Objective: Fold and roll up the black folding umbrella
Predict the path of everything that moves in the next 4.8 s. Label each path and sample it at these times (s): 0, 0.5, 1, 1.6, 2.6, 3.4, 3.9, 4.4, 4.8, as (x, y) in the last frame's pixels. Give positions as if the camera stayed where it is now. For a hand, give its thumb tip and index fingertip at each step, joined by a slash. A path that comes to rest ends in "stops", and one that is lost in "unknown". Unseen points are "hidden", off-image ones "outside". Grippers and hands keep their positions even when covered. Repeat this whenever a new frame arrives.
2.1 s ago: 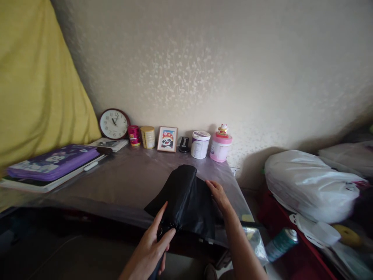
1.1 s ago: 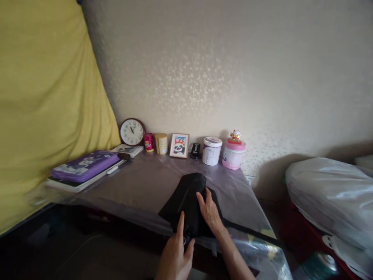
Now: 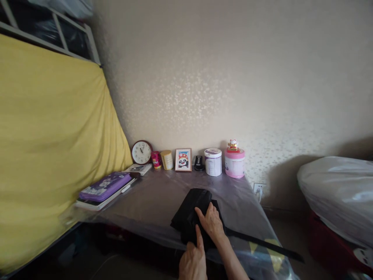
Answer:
black folding umbrella: (194, 214) (196, 216) (197, 219) (201, 219) (210, 227) (214, 230) (207, 229) stops
left hand: (192, 263)/(196, 228) (198, 264)/(200, 230) (204, 255)/(195, 243) (217, 265)/(214, 263) (230, 268)/(231, 278) (227, 272)/outside (215, 274)/(207, 261) (224, 273)/(221, 270) (223, 274)/(220, 272)
right hand: (198, 209)/(209, 203) (199, 210)/(212, 203) (201, 211)/(213, 204) (203, 208)/(213, 202) (210, 210)/(216, 201) (210, 211)/(219, 202) (204, 211)/(215, 202) (209, 207)/(210, 205) (207, 208)/(208, 206)

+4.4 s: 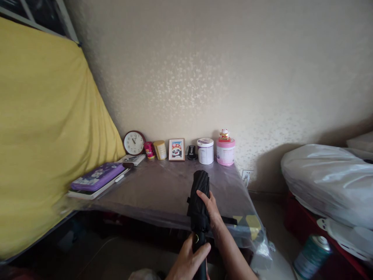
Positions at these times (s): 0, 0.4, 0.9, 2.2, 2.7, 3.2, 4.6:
left hand: (209, 243)/(208, 242) (209, 244)/(207, 243) (203, 248)/(191, 234) (199, 247)/(192, 232) (206, 249)/(204, 248) (200, 251)/(189, 237) (209, 252)/(208, 257)

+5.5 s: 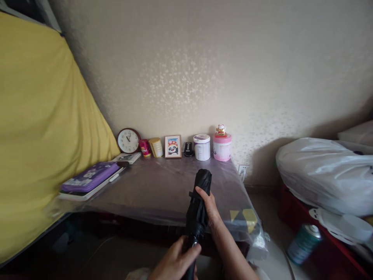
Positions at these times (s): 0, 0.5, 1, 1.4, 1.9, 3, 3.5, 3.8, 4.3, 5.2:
black folding umbrella: (198, 207) (201, 203) (193, 198) (185, 199) (177, 196) (178, 196) (179, 200) (181, 201) (185, 203) (185, 201)
left hand: (197, 241)/(197, 246) (202, 209)/(204, 205) (191, 202)/(198, 202) (185, 201)/(190, 204) (179, 198)/(182, 202) (182, 203)/(183, 198) (184, 208)/(184, 200) (185, 209)/(186, 200) (185, 208)/(191, 203) (188, 213)/(187, 200)
right hand: (197, 187)/(199, 188) (201, 185)/(199, 187) (193, 179)/(191, 184) (184, 179)/(183, 182) (189, 187)/(186, 184) (185, 195)/(182, 195) (183, 197)/(178, 198) (183, 195)/(184, 193) (189, 184)/(186, 187) (183, 190)/(188, 184)

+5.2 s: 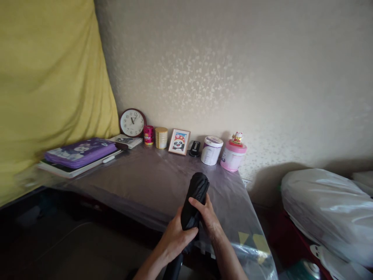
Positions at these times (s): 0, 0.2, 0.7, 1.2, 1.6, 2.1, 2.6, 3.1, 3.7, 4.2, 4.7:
black folding umbrella: (191, 212) (188, 211) (186, 209) (196, 217) (194, 218) (193, 213) (206, 205) (200, 207) (199, 206) (197, 203) (202, 203)
left hand: (195, 228)/(194, 210) (193, 224)/(191, 208) (185, 211)/(188, 215) (188, 217)/(201, 235) (192, 217)/(197, 231) (183, 208)/(199, 228) (194, 218)/(182, 199) (180, 232)/(187, 203) (170, 228)/(188, 201) (164, 223)/(183, 196) (178, 224)/(180, 200)
right hand: (192, 198)/(196, 190) (191, 204)/(194, 190) (196, 205)/(197, 187) (208, 194)/(194, 193) (208, 192)/(195, 192) (205, 200)/(196, 201) (210, 195)/(209, 196) (207, 200)/(207, 197) (216, 200)/(219, 192) (228, 198)/(227, 193) (231, 199)/(229, 196)

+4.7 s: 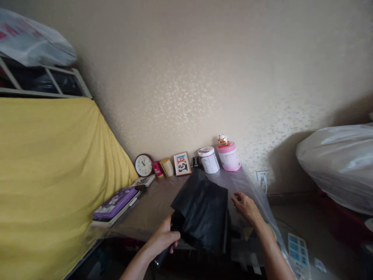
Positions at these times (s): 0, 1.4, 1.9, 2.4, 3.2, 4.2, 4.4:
black folding umbrella: (199, 210) (205, 213) (202, 211) (205, 211) (204, 213) (208, 215) (212, 215)
left hand: (179, 234)/(181, 214) (188, 242)/(181, 240) (194, 238)/(189, 236) (197, 241)/(195, 235) (195, 238)/(193, 233) (196, 242)/(195, 227) (197, 244)/(192, 228)

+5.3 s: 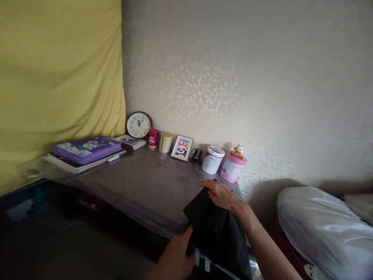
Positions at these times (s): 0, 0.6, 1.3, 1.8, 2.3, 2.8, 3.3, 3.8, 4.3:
left hand: (196, 252)/(201, 225) (195, 250)/(198, 224) (196, 248)/(198, 222) (196, 255)/(198, 227) (198, 253)/(193, 220) (196, 263)/(200, 225) stops
right hand: (212, 193)/(198, 186) (219, 188)/(216, 180) (219, 191)/(218, 185) (209, 183)/(209, 187) (206, 185)/(206, 185) (208, 180)/(207, 183) (209, 185)/(208, 185) stops

